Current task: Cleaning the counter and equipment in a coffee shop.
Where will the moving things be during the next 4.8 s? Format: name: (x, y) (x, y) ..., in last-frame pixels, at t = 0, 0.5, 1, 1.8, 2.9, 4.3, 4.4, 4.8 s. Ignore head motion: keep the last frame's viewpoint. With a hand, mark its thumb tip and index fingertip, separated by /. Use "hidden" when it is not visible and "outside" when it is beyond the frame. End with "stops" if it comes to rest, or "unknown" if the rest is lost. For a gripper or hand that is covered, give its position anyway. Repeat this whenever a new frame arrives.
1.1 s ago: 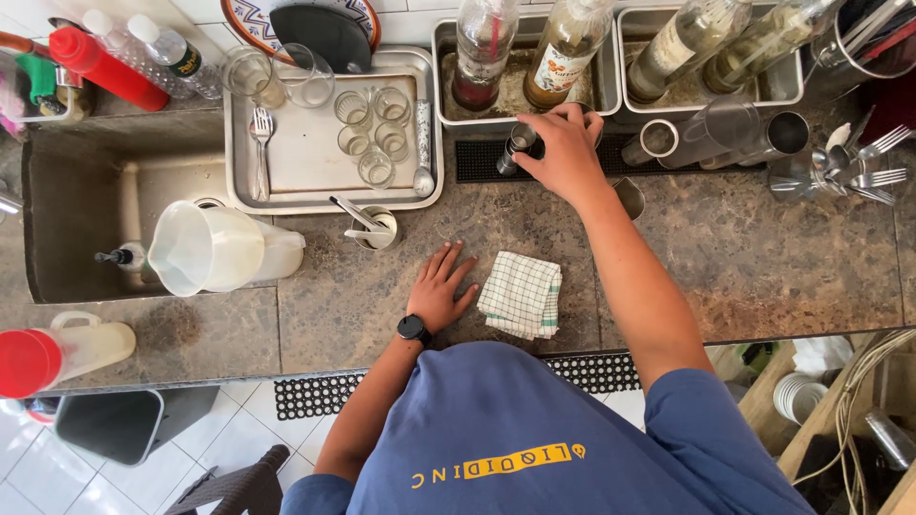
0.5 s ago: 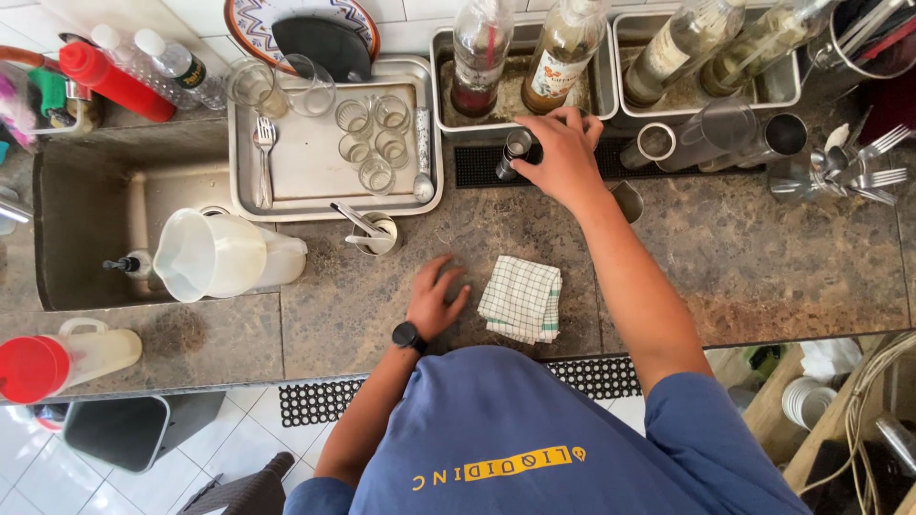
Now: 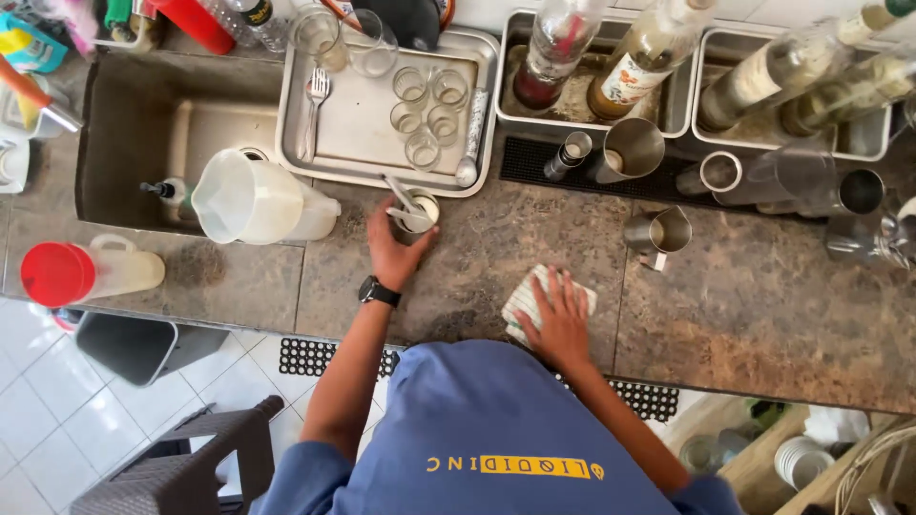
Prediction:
white checkered cloth: (544, 305) (555, 299) (558, 294) (558, 294) (558, 294) (558, 294) (560, 280) (526, 270)
small cup with utensils: (415, 213) (507, 166) (532, 149) stops
small steel pitcher with handle: (660, 232) (660, 232) (660, 232) (670, 175) (669, 164) stops
glass holding forks and spoons: (873, 237) (873, 237) (873, 237) (873, 237) outside outside hidden hidden
left hand: (439, 232)/(394, 198) (523, 189)/(495, 139) (521, 223)/(490, 180) (508, 293)/(506, 264) (593, 296)/(603, 257) (576, 279)/(584, 246) (551, 258)/(554, 241) (497, 365)/(505, 336)
right hand: (519, 309)/(535, 277) (535, 299)/(551, 267) (639, 278)/(680, 279) (657, 206)/(644, 208) (884, 229)/(913, 241) (647, 247)/(664, 237) (584, 262)/(595, 246) (490, 273)/(520, 240)

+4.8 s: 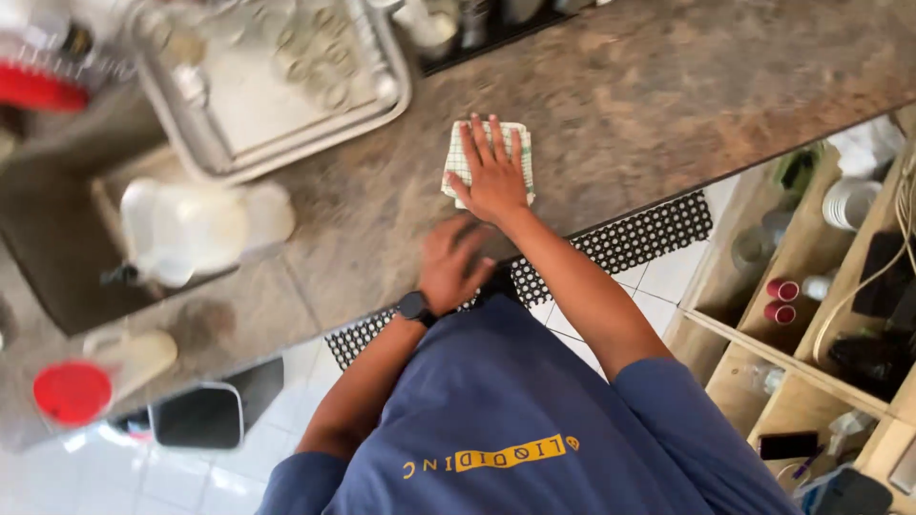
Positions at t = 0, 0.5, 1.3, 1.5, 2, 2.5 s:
white checkered cloth: (488, 162) (453, 183) (501, 168) (555, 147) (414, 213) (541, 155)
plastic jug with red lid: (103, 376) (103, 376) (103, 376) (103, 376) (107, 374) (275, 343)
left hand: (494, 261)/(488, 228) (375, 296)/(357, 273) (284, 227)/(231, 216) (266, 306)/(253, 320) (177, 342)/(125, 371) (336, 315)/(277, 299)
right hand: (448, 176)/(462, 126) (409, 221)/(405, 178) (450, 210)/(450, 172) (493, 177)/(527, 136) (355, 278)/(350, 229) (476, 198)/(501, 148)

